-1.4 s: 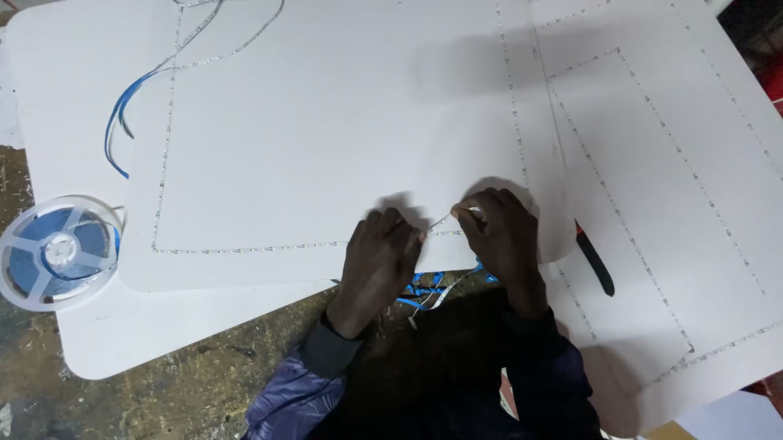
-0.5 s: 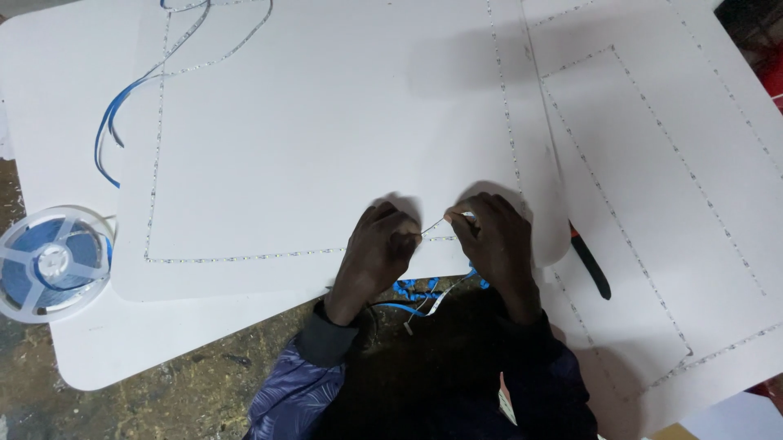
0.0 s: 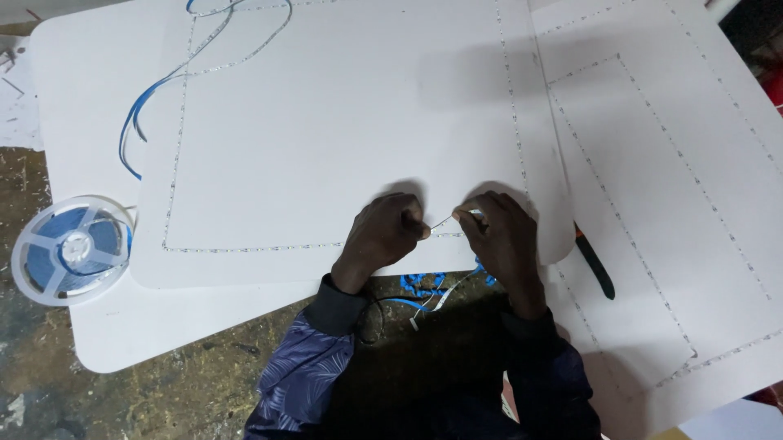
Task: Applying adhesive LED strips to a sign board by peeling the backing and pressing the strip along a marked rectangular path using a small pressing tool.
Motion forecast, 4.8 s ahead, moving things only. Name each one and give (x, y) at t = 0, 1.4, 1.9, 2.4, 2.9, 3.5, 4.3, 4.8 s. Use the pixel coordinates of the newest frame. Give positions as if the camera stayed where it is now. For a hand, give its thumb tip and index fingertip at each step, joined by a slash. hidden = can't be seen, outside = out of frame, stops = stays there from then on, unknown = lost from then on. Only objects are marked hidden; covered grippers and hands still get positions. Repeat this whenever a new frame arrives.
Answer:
adhesive LED strip: (442, 221) (499, 231) (487, 202) (402, 243) (381, 244) (377, 239) (365, 224) (363, 227)
curly blue backing tape: (422, 287) (523, 266) (518, 278) (487, 277) (493, 261) (471, 282) (403, 191) (449, 226)
left hand: (422, 229)/(421, 229) (430, 228)/(438, 225) (431, 289)/(437, 250) (319, 299)/(319, 275) (354, 256)/(354, 250) (357, 254)/(359, 253) (353, 255)/(351, 253) (347, 255)/(350, 250)
right hand: (459, 214)/(460, 211) (567, 232)/(570, 223) (548, 201)/(543, 195) (468, 271)/(461, 265) (410, 246)/(399, 229) (398, 230)/(400, 239) (375, 196)/(371, 200) (371, 202)/(371, 212)

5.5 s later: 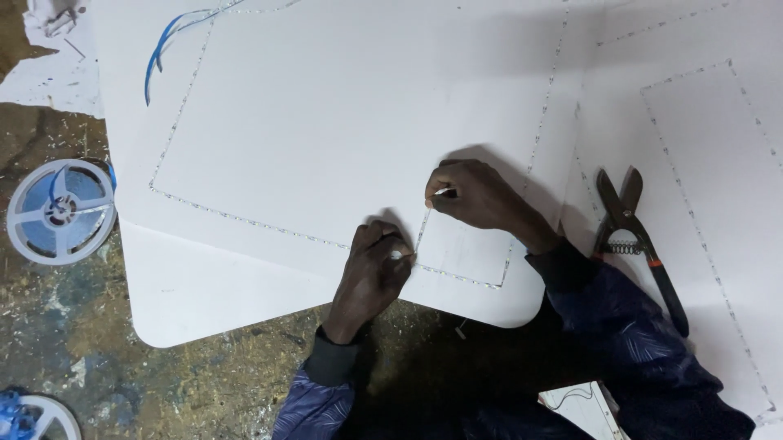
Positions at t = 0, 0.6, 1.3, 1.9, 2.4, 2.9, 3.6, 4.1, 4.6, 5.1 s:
adhesive LED strip: (422, 230) (422, 226) (426, 221) (426, 224) (427, 213) (429, 214) (423, 212) (430, 214) (447, 213) (457, 241)
left hand: (411, 260)/(408, 258) (396, 259)/(411, 252) (402, 261)/(418, 255) (402, 267)/(423, 265) (412, 273)/(423, 258) (411, 272)/(423, 258) (412, 273)/(425, 252) (435, 339)/(437, 264) (389, 289)/(435, 250) (427, 324)/(420, 311)
right hand: (432, 203)/(428, 202) (431, 200)/(429, 202) (434, 201)/(429, 201) (434, 203)/(427, 201) (429, 195)/(418, 183) (437, 191)/(436, 201) (434, 192)/(433, 198) (433, 196)/(447, 169) (472, 235)/(424, 234) (520, 229)/(533, 193)

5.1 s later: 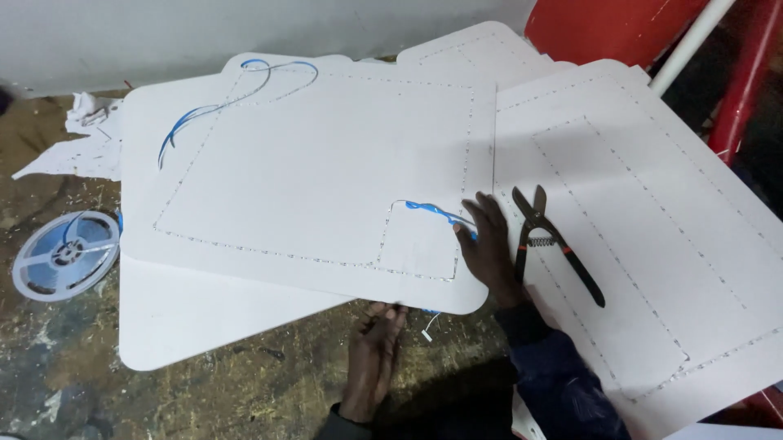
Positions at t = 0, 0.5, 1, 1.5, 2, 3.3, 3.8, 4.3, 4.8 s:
white sign board: (330, 169) (333, 176) (311, 156) (372, 126) (398, 147) (372, 154) stops
adhesive LED strip: (398, 203) (398, 203) (398, 203) (398, 203) (398, 203) (318, 205) (360, 196) (326, 194) (347, 173)
curly blue backing tape: (440, 213) (440, 213) (440, 213) (440, 213) (440, 213) (336, 262) (505, 209) (451, 182) (451, 182)
left hand: (392, 316)/(387, 308) (392, 282)/(374, 272) (354, 318)/(336, 286) (279, 225)/(266, 216) (275, 199)/(261, 205) (321, 234)/(315, 222) (321, 238)/(313, 220) (312, 218)/(310, 207) (317, 214)/(315, 198)
right hand: (457, 227)/(464, 204) (473, 228)/(501, 204) (495, 210)/(515, 200) (481, 235)/(465, 228) (442, 248)/(442, 237) (362, 228)/(360, 227) (584, 148)/(575, 151) (356, 202)/(354, 200) (398, 181)/(393, 185)

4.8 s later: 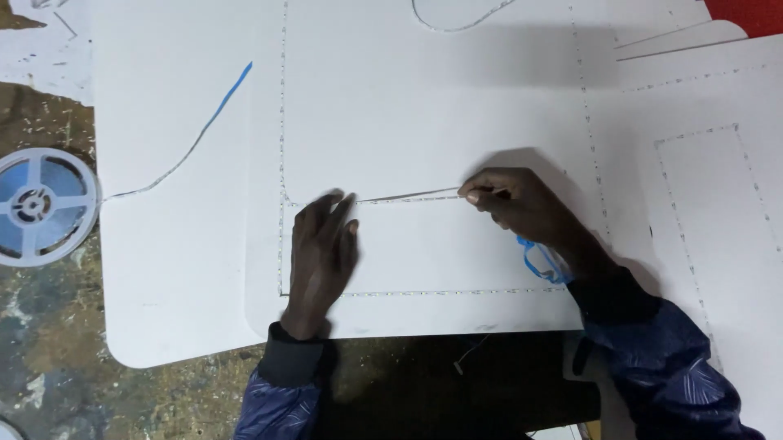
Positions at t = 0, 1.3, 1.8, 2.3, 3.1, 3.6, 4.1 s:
adhesive LED strip: (414, 199) (457, 198) (447, 198) (451, 203) (450, 206) (464, 208) (526, 213)
left hand: (356, 224)/(355, 197) (338, 221)/(341, 198) (341, 222)/(344, 204) (342, 228)/(351, 204) (341, 229)/(353, 210) (418, 234)/(382, 200) (521, 248)/(481, 200)
right hand: (471, 194)/(461, 193) (576, 196)/(565, 197) (548, 183)/(531, 181) (549, 195)/(526, 194) (545, 200)/(528, 201) (544, 202)/(528, 203) (542, 198)/(525, 192)

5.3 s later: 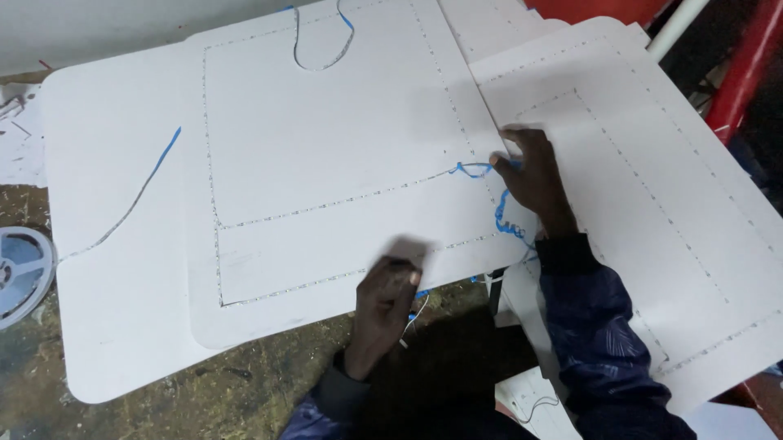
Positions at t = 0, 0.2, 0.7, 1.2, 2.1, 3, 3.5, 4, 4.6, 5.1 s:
white sign board: (343, 147) (339, 146) (297, 170) (327, 112) (427, 139) (395, 122) stops
adhesive LED strip: (422, 181) (422, 181) (422, 181) (422, 181) (422, 181) (351, 248) (330, 221) (321, 206) (321, 207) (329, 228)
curly blue backing tape: (503, 214) (503, 214) (503, 214) (503, 214) (503, 214) (503, 214) (393, 298) (326, 291) stops
left hand: (417, 277)/(422, 275) (417, 323)/(435, 309) (326, 332)/(311, 388) (236, 271)/(248, 253) (294, 297)/(312, 313) (313, 250)/(312, 229) (355, 267)/(360, 257) (298, 200)/(304, 188) (311, 188)/(307, 180) (313, 198)/(309, 185)
right hand: (492, 156)/(499, 132) (487, 158)/(503, 129) (460, 175)/(454, 165) (435, 221)/(428, 202) (421, 262)/(430, 236) (363, 270)/(355, 253) (369, 227)/(360, 218) (327, 221)/(322, 203) (329, 228)/(325, 215) (344, 258)/(344, 249)

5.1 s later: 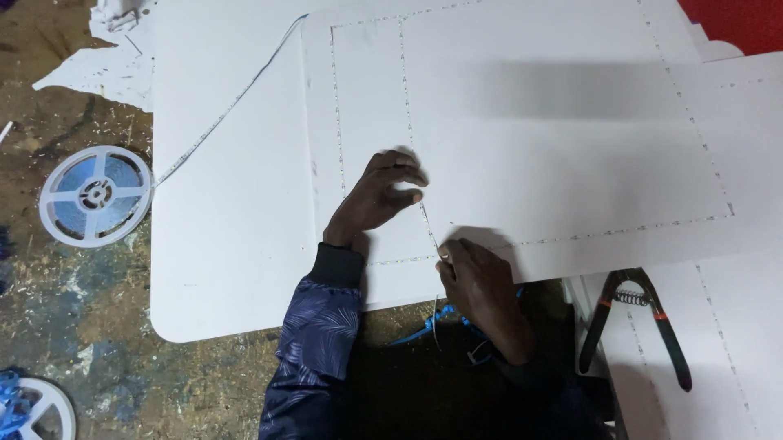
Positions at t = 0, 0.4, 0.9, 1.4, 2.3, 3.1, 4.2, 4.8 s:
adhesive LED strip: (428, 226) (434, 225) (427, 226) (431, 227) (428, 223) (450, 199) (462, 170) (463, 169)
right hand: (442, 264)/(441, 254) (448, 240)/(438, 238) (433, 246)/(425, 242) (437, 259)/(431, 252) (434, 252)/(438, 250) (477, 207)/(479, 206) (483, 175)/(488, 176) (484, 173)/(490, 178)

